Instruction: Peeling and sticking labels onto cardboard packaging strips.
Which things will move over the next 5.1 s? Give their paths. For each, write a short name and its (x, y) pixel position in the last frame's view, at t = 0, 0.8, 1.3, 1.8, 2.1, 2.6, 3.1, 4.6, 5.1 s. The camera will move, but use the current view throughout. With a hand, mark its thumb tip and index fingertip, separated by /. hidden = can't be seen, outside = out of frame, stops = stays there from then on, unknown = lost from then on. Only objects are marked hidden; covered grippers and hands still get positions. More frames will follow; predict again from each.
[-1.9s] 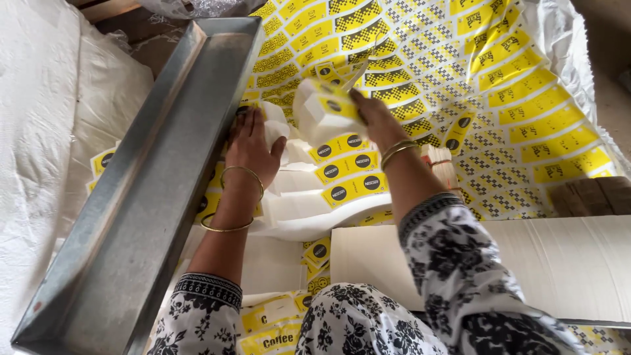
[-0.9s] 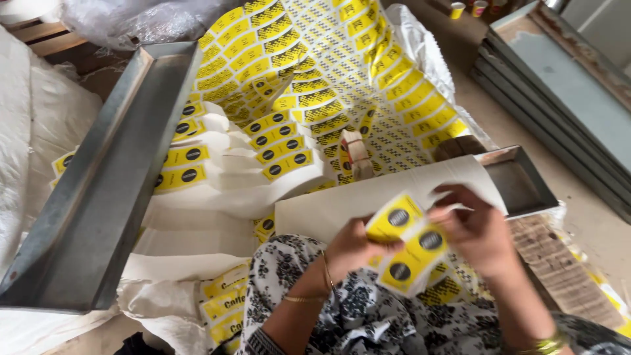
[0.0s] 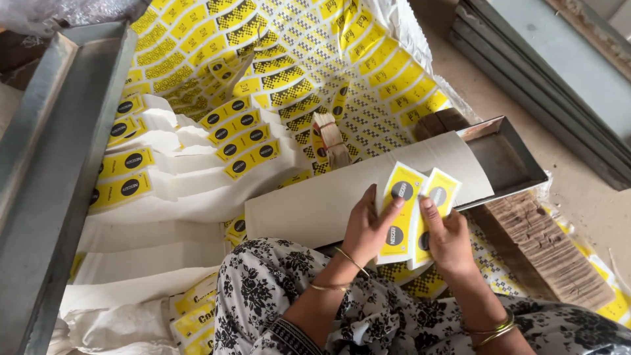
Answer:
stack of yellow printed paper blanks: (416, 217) (343, 190) (410, 204) (292, 302) outside (295, 332) (287, 275) (318, 274) (363, 194)
left hand: (403, 202)/(392, 202) (334, 167)/(348, 171) (402, 213)/(396, 183) (292, 329)/(274, 288) outside (281, 334)/(297, 305) (287, 262)/(286, 245) (310, 246)/(301, 230) outside
right hand: (423, 206)/(414, 209) (456, 192)/(431, 210) (446, 202)/(391, 201) (389, 280)/(388, 224) (395, 325)/(392, 277) (308, 350)/(317, 309) (309, 287)/(298, 241) (368, 242)/(340, 207) (363, 229)/(379, 209)

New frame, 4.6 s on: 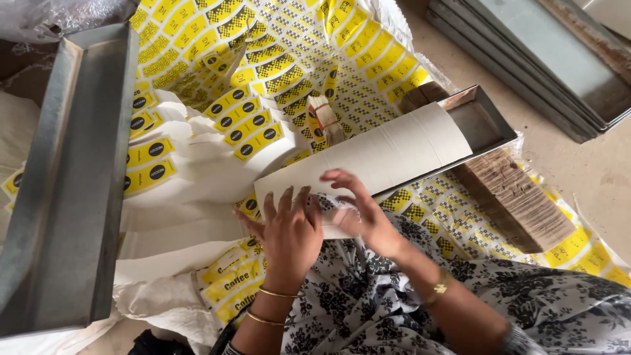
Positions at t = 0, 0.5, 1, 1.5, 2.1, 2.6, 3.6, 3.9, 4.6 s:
stack of yellow printed paper blanks: (320, 225) (353, 157) (456, 281) (615, 206) (295, 238) (302, 234) (326, 218) (322, 219) (461, 123)
left hand: (312, 202)/(303, 192) (390, 317)/(376, 303) (371, 216)/(366, 198) (335, 220)/(337, 225) (245, 236)/(224, 205) (272, 244)/(276, 198) (339, 219)/(310, 183) (335, 240)/(318, 197) (396, 112)/(394, 78)
right hand: (359, 185)/(335, 166) (354, 185)/(367, 169) (468, 290)/(448, 290) (598, 216)/(600, 217) (324, 245)/(305, 213) (315, 247)/(308, 210) (357, 205)/(333, 178) (339, 236)/(337, 201) (462, 148)/(479, 132)

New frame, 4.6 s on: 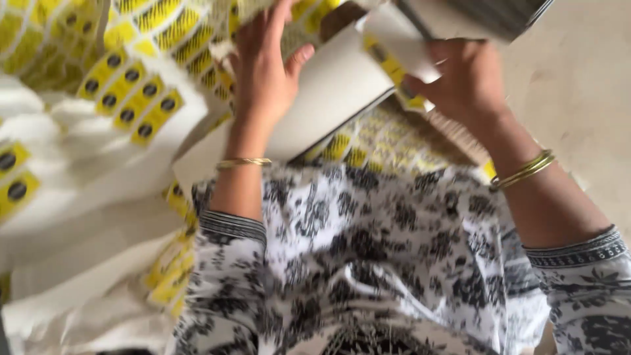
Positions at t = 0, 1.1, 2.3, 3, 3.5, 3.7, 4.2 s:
stack of yellow printed paper blanks: (399, 54) (387, 46) (378, 48) (381, 51) (377, 43) (377, 53) (376, 69)
left hand: (312, 55)/(295, 2) (348, 86)/(341, 61) (401, 85)/(376, 33) (380, 66)/(359, 21) (392, 87)/(389, 25) (388, 72)/(375, 3) (149, 141)/(129, 123)
right hand: (404, 88)/(423, 62) (417, 57)/(413, 47) (394, 70)/(392, 56) (403, 66)/(392, 51) (396, 67)/(389, 52) (397, 68)/(389, 50) (354, 78)/(348, 57)

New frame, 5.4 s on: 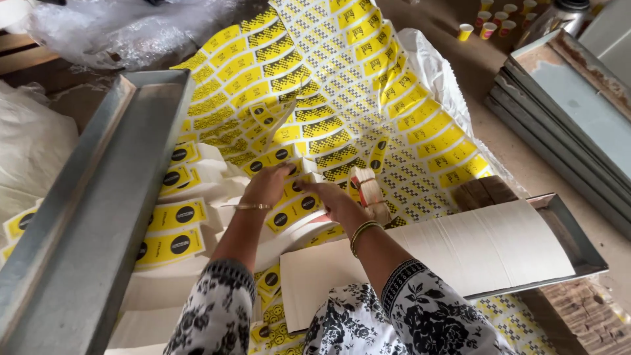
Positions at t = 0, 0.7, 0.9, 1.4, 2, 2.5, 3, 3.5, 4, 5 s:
stack of yellow printed paper blanks: (293, 201) (292, 195) (290, 198) (295, 200) (298, 196) (291, 191) (290, 196) (293, 193) (284, 193) outside
left hand: (280, 177)/(293, 166) (289, 167)/(294, 162) (282, 165)/(295, 161) (327, 204)/(314, 177) (285, 172)/(291, 159) (274, 166)/(294, 161) (294, 158)/(285, 161) (184, 189)/(181, 175) (208, 219)/(197, 198) outside
right hand: (298, 183)/(298, 187) (300, 190)/(309, 186) (297, 191)/(310, 192) (364, 169)/(342, 179) (295, 174)/(303, 179) (293, 171)/(305, 174) (286, 173)/(299, 171) (308, 200)/(301, 188) (286, 197)/(291, 186) outside

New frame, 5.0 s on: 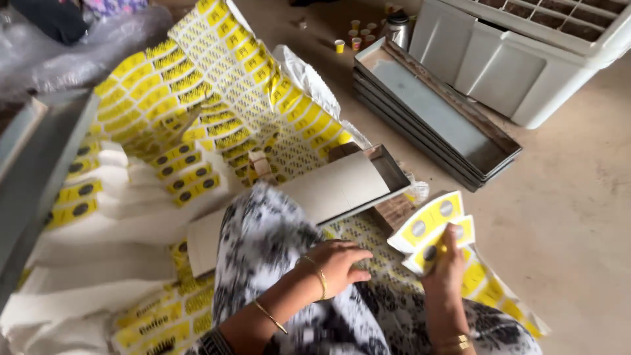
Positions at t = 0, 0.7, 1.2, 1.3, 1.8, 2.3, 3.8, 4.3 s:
stack of yellow printed paper blanks: (434, 232) (441, 217) (397, 179) (375, 156) (377, 255) (324, 223) (299, 186) (330, 180)
left hand: (366, 276)/(366, 255) (227, 315)/(233, 302) (246, 312)/(250, 297) (242, 318)/(249, 304) (238, 297)/(241, 262) (287, 191)/(297, 197) (293, 172)/(300, 176) (318, 187)/(328, 172)
right hand: (455, 226)/(441, 218) (455, 210)/(438, 209) (428, 170)/(412, 168) (390, 151)/(375, 150) (397, 249)/(388, 237) (337, 214)/(336, 220) (359, 195)/(348, 197) (329, 200)/(377, 173)

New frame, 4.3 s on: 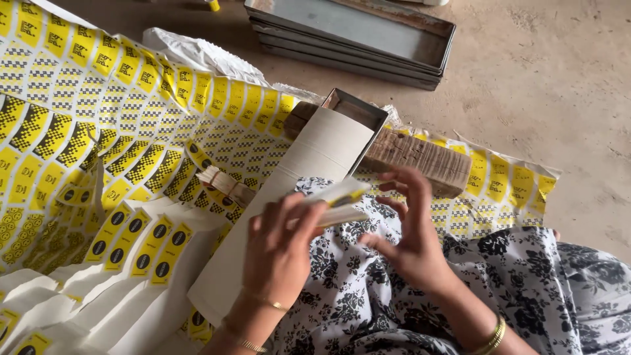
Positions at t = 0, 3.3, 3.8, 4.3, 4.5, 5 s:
stack of yellow printed paper blanks: (323, 205) (339, 221) (341, 219) (341, 217) (338, 219) (324, 217)
left hand: (313, 220)/(317, 198) (325, 224)/(338, 210) (329, 220)/(339, 209) (331, 216)/(336, 209) (325, 217)/(333, 208) (302, 221)/(316, 201)

